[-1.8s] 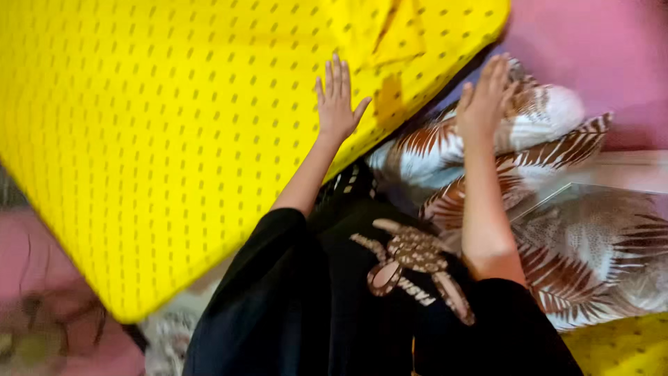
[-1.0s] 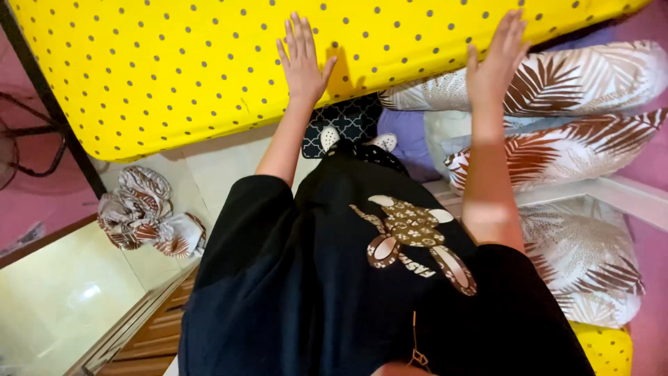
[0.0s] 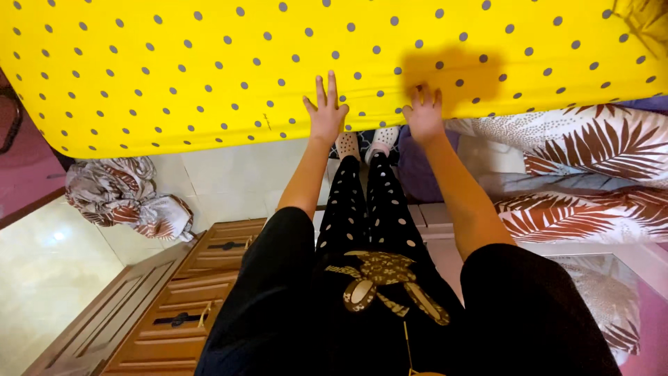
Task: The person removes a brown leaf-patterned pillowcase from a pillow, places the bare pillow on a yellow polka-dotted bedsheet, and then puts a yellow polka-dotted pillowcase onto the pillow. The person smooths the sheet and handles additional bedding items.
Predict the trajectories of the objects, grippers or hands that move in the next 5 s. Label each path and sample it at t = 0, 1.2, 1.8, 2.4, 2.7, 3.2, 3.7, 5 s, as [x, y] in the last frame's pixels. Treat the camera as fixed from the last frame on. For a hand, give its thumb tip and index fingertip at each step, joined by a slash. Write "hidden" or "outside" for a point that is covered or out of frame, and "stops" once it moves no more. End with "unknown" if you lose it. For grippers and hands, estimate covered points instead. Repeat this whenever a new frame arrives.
yellow polka-dot pillowcase: [645, 19] [645, 19] [645, 19] [645, 19] [645, 19] [645, 19] [645, 19] outside
yellow polka-dot bolster cover with drawstring: [649, 46] [649, 46] [649, 46] [649, 46] [649, 46] [649, 46] [649, 46] outside
left hand: [341, 112]/[339, 114] [395, 115]/[400, 86] [390, 128]/[393, 121] [287, 143]/[284, 137] [292, 153]/[291, 140] [312, 123]/[287, 82] outside outside
right hand: [409, 113]/[410, 108] [517, 78]/[518, 72] [489, 106]/[491, 107] [374, 135]/[372, 132] [373, 158]/[366, 135] [433, 86]/[444, 36] outside outside

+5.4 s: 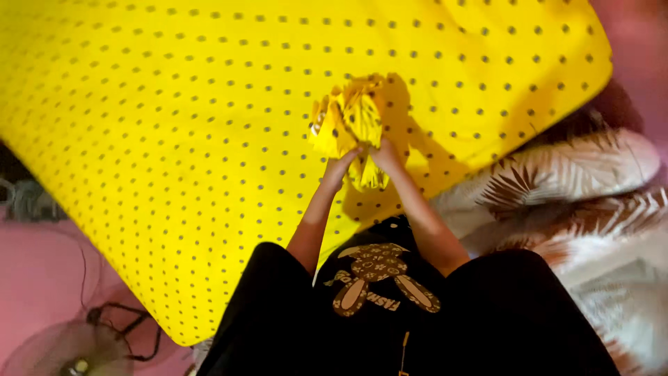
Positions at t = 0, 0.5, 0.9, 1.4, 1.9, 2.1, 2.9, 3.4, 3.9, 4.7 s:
yellow polka-dot pillowcase: [344, 117] [222, 188] [192, 222] [189, 226] [212, 235] [226, 232] [221, 199] [207, 219] [214, 208] [216, 199]
yellow polka-dot bolster cover with drawstring: [365, 169] [268, 243] [230, 302] [206, 332] [198, 361] [192, 373] stops
left hand: [357, 151]/[356, 143] [252, 217]/[247, 204] [212, 251]/[208, 232] [212, 249]/[202, 238] [201, 263]/[174, 260] [191, 262]/[171, 260] [173, 231]/[154, 226] [140, 269]/[138, 267] [128, 292]/[128, 289] unknown
right hand: [369, 146]/[368, 133] [269, 191]/[258, 175] [243, 231]/[229, 208] [212, 233]/[206, 220] [214, 229]/[207, 218] [229, 213]/[222, 210] [227, 210]/[213, 192] [213, 214]/[209, 211] [265, 177]/[252, 174] [213, 220]/[209, 195]

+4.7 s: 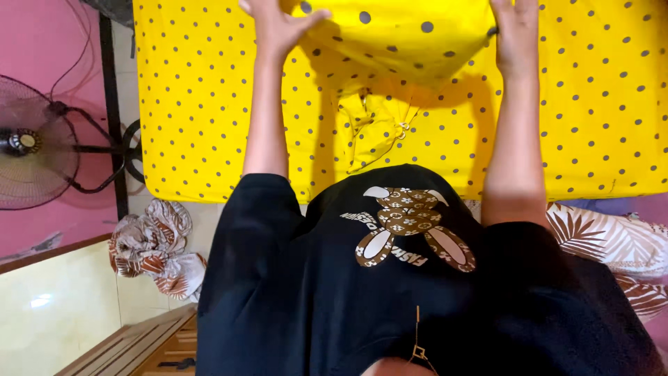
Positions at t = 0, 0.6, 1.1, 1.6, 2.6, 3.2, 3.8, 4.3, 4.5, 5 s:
yellow polka-dot pillowcase: [402, 37] [384, 41] [372, 45] [393, 86] [433, 83] stops
brown leaf-patterned pillowcase: [642, 292] [642, 292] [642, 292] [642, 292] [642, 292] [642, 292] [642, 292] [606, 344] outside outside
white pillow: [642, 292] [642, 292] [642, 292] [642, 292] [642, 292] [642, 292] [642, 292] [606, 344] outside outside

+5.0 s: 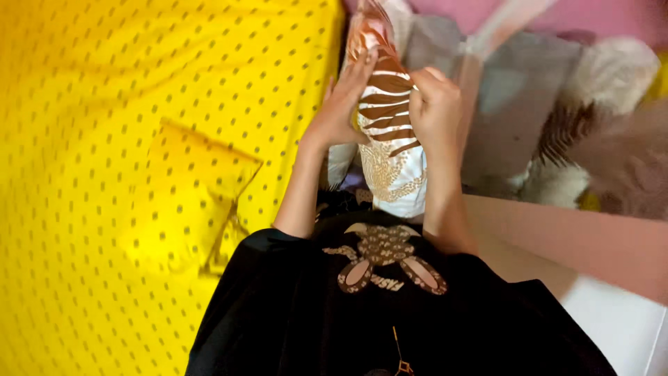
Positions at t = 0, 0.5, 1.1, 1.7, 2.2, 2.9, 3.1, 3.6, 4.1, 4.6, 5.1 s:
brown leaf-patterned pillowcase: [388, 115] [201, 127] [122, 190] [100, 181] [57, 205] outside outside [112, 259] [161, 232] [159, 241] [186, 236]
white pillow: [388, 115] [201, 127] [122, 190] [100, 181] [70, 213] outside outside [98, 241] [120, 222] [101, 223] [139, 225]
left hand: [369, 146]/[372, 54] [145, 94]/[146, 84] [116, 211]/[79, 196] outside unknown
right hand: [419, 88]/[412, 80] [187, 183]/[184, 185] [29, 167]/[17, 113] [34, 100]/[12, 95] [15, 153]/outside outside outside [41, 226]/[6, 206] [57, 171]/[73, 167] [33, 179]/[29, 173] [70, 242]/[83, 236]

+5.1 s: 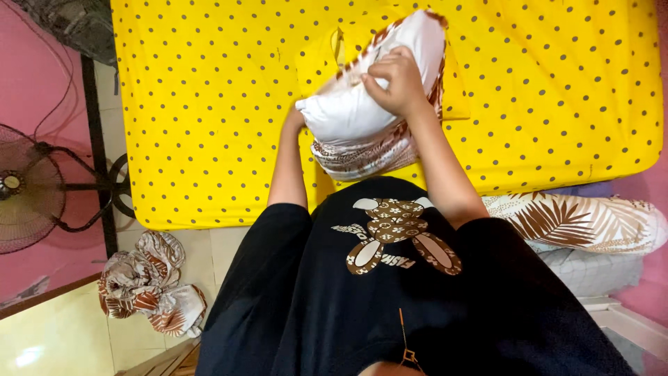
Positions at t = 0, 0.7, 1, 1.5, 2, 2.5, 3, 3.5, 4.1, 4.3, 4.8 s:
brown leaf-patterned pillowcase: [365, 151] [385, 143] [392, 145] [390, 141] [379, 135] [381, 121] [384, 119] [377, 125] [356, 80] [346, 87] [370, 124]
white pillow: [357, 102] [374, 93] [378, 101] [340, 89] [361, 67] [371, 51] [395, 37] [425, 44] [454, 10] [424, 24] [413, 34]
left hand: [319, 92]/[316, 91] [362, 124]/[357, 102] [333, 136]/[335, 113] [422, 81]/[405, 59] [391, 25]/[365, 9] [347, 63]/[301, 6] [350, 58]/[323, 34] [346, 100]/[328, 72] [293, 98]/[283, 97] [332, 52]/[298, 34] [299, 110]/[290, 104]
right hand: [363, 77]/[367, 83] [387, 52]/[397, 51] [426, 54]/[435, 64] [415, 88]/[416, 93] [420, 72]/[409, 80] [413, 38]/[426, 20] [422, 41]/outside [362, 73]/[374, 53] outside [390, 0]/outside outside

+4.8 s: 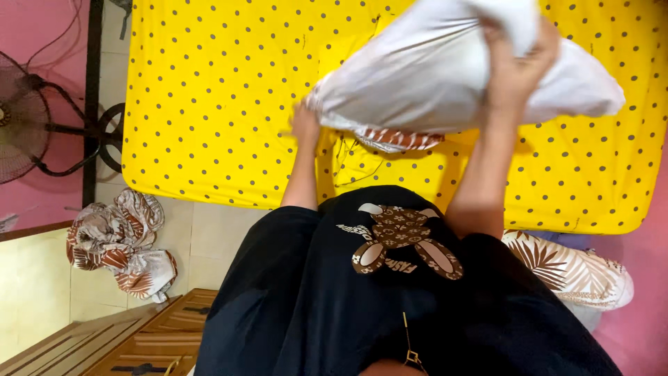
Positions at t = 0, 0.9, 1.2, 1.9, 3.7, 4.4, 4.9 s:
brown leaf-patterned pillowcase: [381, 136] [369, 149] [374, 147] [365, 147] [357, 143] [326, 112] [308, 93]
white pillow: [454, 71] [368, 86] [329, 79] [323, 71] [348, 61] [396, 94] [374, 107]
left hand: [313, 106]/[306, 97] [314, 102]/[285, 79] [319, 92]/[236, 60] [345, 53]/[332, 48] [413, 52]/[389, 0] [343, 86]/[317, 62] [312, 104]/[301, 95]
right hand: [481, 31]/[507, 20] [435, 79]/[466, 31] [388, 97]/[397, 74] [378, 146]/[381, 115] [399, 86]/[412, 63] [472, 69]/[489, 60] [396, 150]/[418, 136]

